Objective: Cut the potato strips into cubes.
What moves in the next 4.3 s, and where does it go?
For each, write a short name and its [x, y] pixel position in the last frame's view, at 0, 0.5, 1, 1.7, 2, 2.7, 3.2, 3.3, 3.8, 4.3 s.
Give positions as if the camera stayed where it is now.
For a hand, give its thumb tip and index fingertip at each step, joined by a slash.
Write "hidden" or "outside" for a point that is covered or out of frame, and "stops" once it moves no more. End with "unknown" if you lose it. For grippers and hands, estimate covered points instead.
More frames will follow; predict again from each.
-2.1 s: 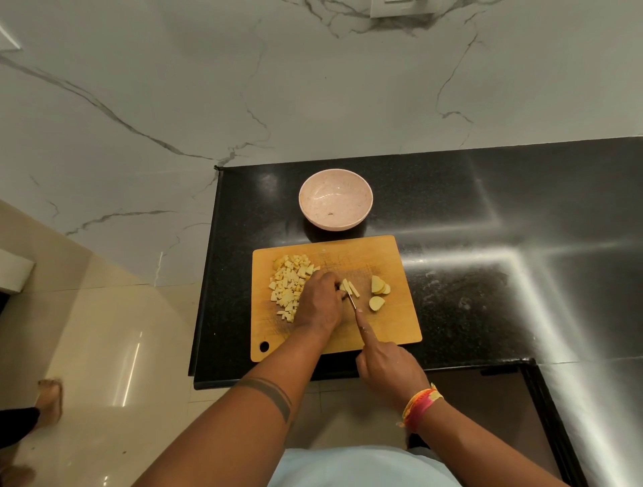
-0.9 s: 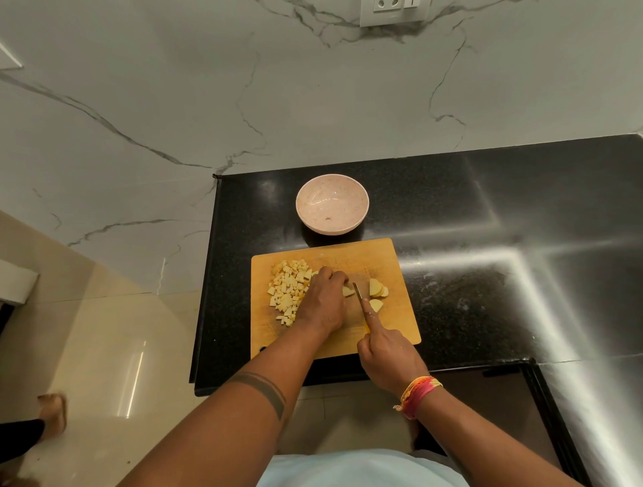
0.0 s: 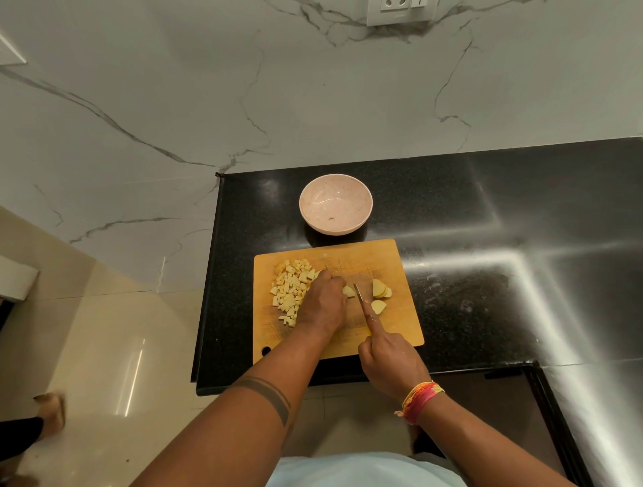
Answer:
yellow-handled knife: [362, 300] [352, 296] [355, 304] [355, 313] [349, 298] [362, 305] [337, 292] [354, 290] [388, 298] [374, 301]
bunch of potato strips: [349, 291] [348, 290] [345, 291] [345, 292] [345, 291] [346, 290] [327, 288] hidden hidden hidden
potato slice: [378, 287] [378, 287] [378, 287] [378, 287] [378, 287] [378, 287] [378, 287] [378, 287] [376, 287] [363, 288]
left hand: [341, 290]/[342, 280] [343, 287]/[342, 280] [339, 292]/[338, 278] [341, 290]/[339, 281] [335, 292]/[337, 279] [335, 288]/[338, 279] [325, 279]/[325, 271] [336, 279]/[337, 273] [374, 288]/[376, 276] [360, 292]/[359, 277]
right hand: [366, 342]/[367, 295] [356, 340]/[358, 295] [359, 348]/[362, 300] [364, 363]/[366, 312] [354, 341]/[355, 296] [366, 354]/[372, 306] [345, 334]/[347, 290] [357, 333]/[361, 288] [389, 337]/[397, 294] [377, 342]/[383, 298]

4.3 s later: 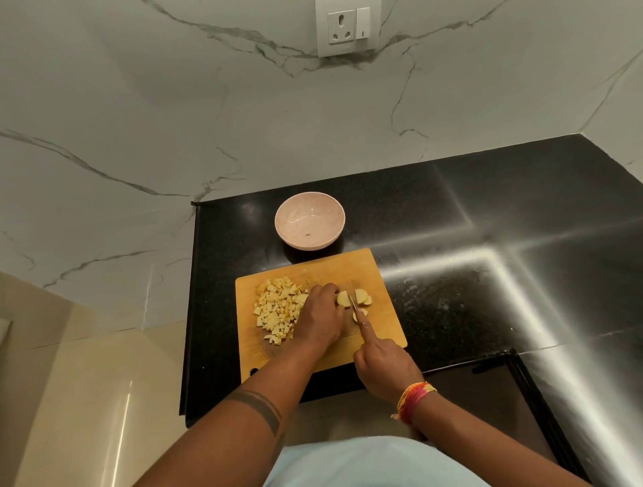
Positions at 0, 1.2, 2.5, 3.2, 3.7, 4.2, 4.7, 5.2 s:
yellow-handled knife: [355, 309] [342, 315] [343, 326] [335, 315] [350, 325] [350, 310] [347, 315] [344, 313]
potato slice: [344, 298] [333, 309] [334, 310] [333, 309] [334, 308] [340, 304] [332, 306] [335, 306]
left hand: [341, 302]/[339, 288] [330, 309]/[327, 298] [328, 311]/[328, 303] [325, 311]/[327, 306] [327, 309]/[327, 301] [339, 305]/[338, 292] [329, 308]/[326, 293] [329, 306]/[328, 295]
right hand: [362, 349]/[363, 306] [354, 360]/[350, 314] [357, 372]/[353, 323] [349, 355]/[341, 312] [366, 367]/[360, 319] [362, 349]/[358, 305] [357, 355]/[353, 311] [356, 355]/[351, 310]

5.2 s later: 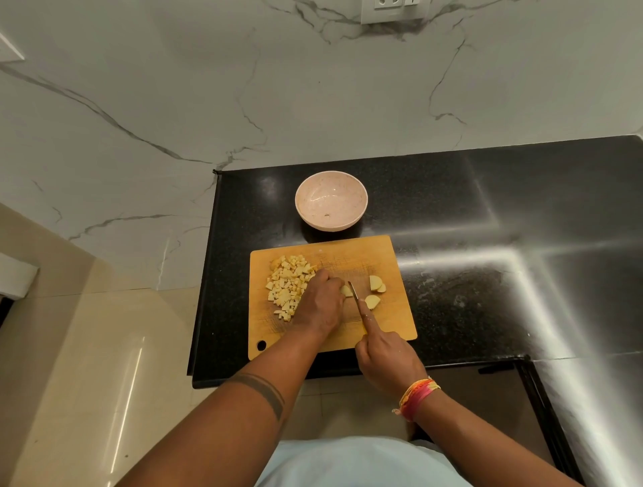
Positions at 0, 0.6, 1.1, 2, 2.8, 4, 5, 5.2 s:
yellow-handled knife: [357, 298] [354, 312] [345, 293] [342, 292] [342, 297] [361, 296] [357, 304] [360, 314]
potato slice: [375, 282] [375, 282] [375, 282] [375, 282] [375, 282] [351, 290] stops
left hand: [342, 289]/[341, 279] [341, 285]/[339, 275] [337, 290]/[338, 282] [334, 289]/[334, 280] [334, 291]/[332, 279] [353, 293]/[351, 280] [348, 290]/[347, 290] [349, 291]/[346, 288]
right hand: [364, 341]/[364, 296] [362, 362]/[366, 314] [350, 334]/[351, 291] [349, 335]/[347, 292] [342, 341]/[349, 297] [365, 339]/[370, 297] [358, 350]/[368, 303] [364, 363]/[372, 314]

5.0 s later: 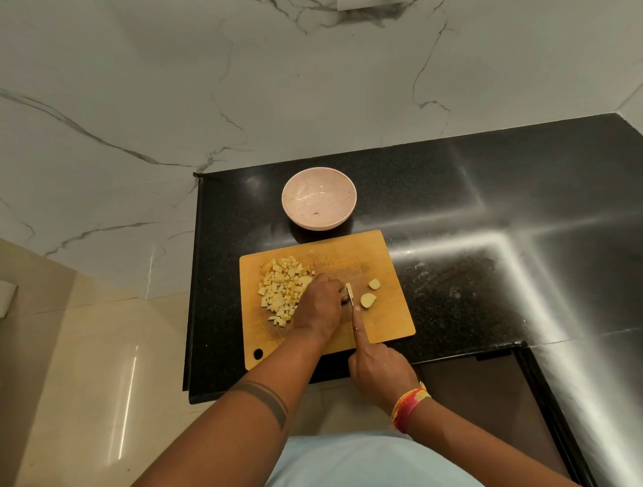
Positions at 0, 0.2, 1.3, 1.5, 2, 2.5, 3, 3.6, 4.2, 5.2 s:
yellow-handled knife: [353, 304] [357, 314] [368, 303] [366, 295] [356, 301] [347, 296] [347, 303] [350, 314] [342, 303] [363, 299]
left hand: [343, 290]/[342, 290] [344, 291]/[341, 288] [350, 289]/[343, 279] [357, 289]/[351, 279] [338, 292]/[336, 279] [339, 291]/[336, 281] [335, 294]/[334, 286] [335, 294]/[334, 287] [332, 292]/[332, 290] [334, 289]/[334, 281]
right hand: [357, 351]/[364, 303] [364, 364]/[369, 314] [374, 353]/[378, 303] [372, 343]/[375, 295] [362, 348]/[365, 299] [356, 344]/[357, 297] [357, 351]/[358, 301] [362, 364]/[362, 314] [352, 350]/[351, 301] [365, 348]/[374, 300]

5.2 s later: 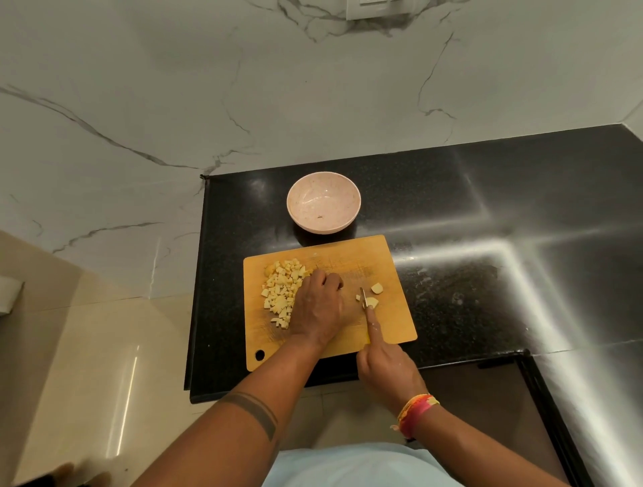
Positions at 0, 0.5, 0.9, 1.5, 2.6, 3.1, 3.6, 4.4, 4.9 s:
yellow-handled knife: [366, 303] [376, 296] [375, 304] [371, 312] [358, 298] [368, 318] [359, 306] [369, 314] [373, 299]
round potato slice: [371, 302] [369, 303] [358, 296] [352, 302] [353, 299] [355, 300] [352, 298] [354, 295] [354, 290]
left hand: [336, 292]/[337, 285] [369, 306]/[363, 292] [361, 298]/[359, 290] [357, 306]/[354, 293] [352, 297]/[350, 288] [355, 299]/[351, 289] [351, 301]/[347, 288] [352, 297]/[346, 284] [359, 292]/[347, 280]
right hand: [367, 352]/[376, 305] [381, 342]/[387, 297] [381, 346]/[383, 301] [378, 354]/[379, 308] [369, 344]/[369, 298] [381, 371]/[382, 320] [370, 352]/[370, 303] [382, 361]/[381, 313] [381, 340]/[381, 294]

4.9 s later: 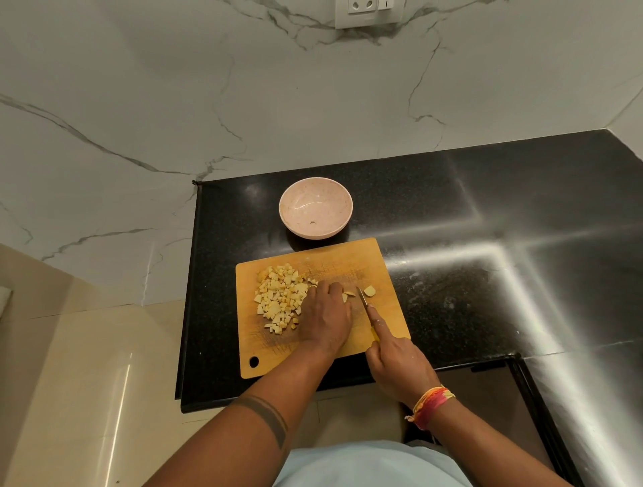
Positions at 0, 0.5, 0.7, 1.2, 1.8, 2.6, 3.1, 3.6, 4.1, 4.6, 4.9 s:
yellow-handled knife: [365, 304] [359, 313] [366, 303] [359, 306] [349, 295] [345, 296] [363, 306] [351, 294] [381, 299] [375, 306] [370, 306]
round potato slice: [347, 295] [343, 295] [346, 294] [344, 291] [344, 290] [345, 293] [344, 292] [328, 293] hidden hidden hidden
small potato slice: [370, 291] [370, 291] [370, 291] [370, 291] [370, 291] [370, 291] [370, 291] [370, 291] [369, 286] [355, 297] [358, 299]
left hand: [351, 297]/[339, 285] [351, 293]/[338, 282] [352, 295]/[343, 281] [344, 294]/[340, 280] [343, 290]/[340, 282] [338, 292]/[336, 285] [336, 291]/[331, 283] [324, 286]/[324, 277] [369, 290]/[369, 286] [359, 298]/[360, 287] [361, 297]/[361, 290]
right hand: [373, 345]/[372, 299] [370, 354]/[367, 306] [375, 344]/[373, 298] [367, 346]/[366, 300] [357, 341]/[359, 296] [354, 340]/[354, 296] [369, 355]/[373, 305] [358, 340]/[362, 294] [385, 338]/[390, 296] [379, 345]/[383, 302] [375, 347]/[379, 303]

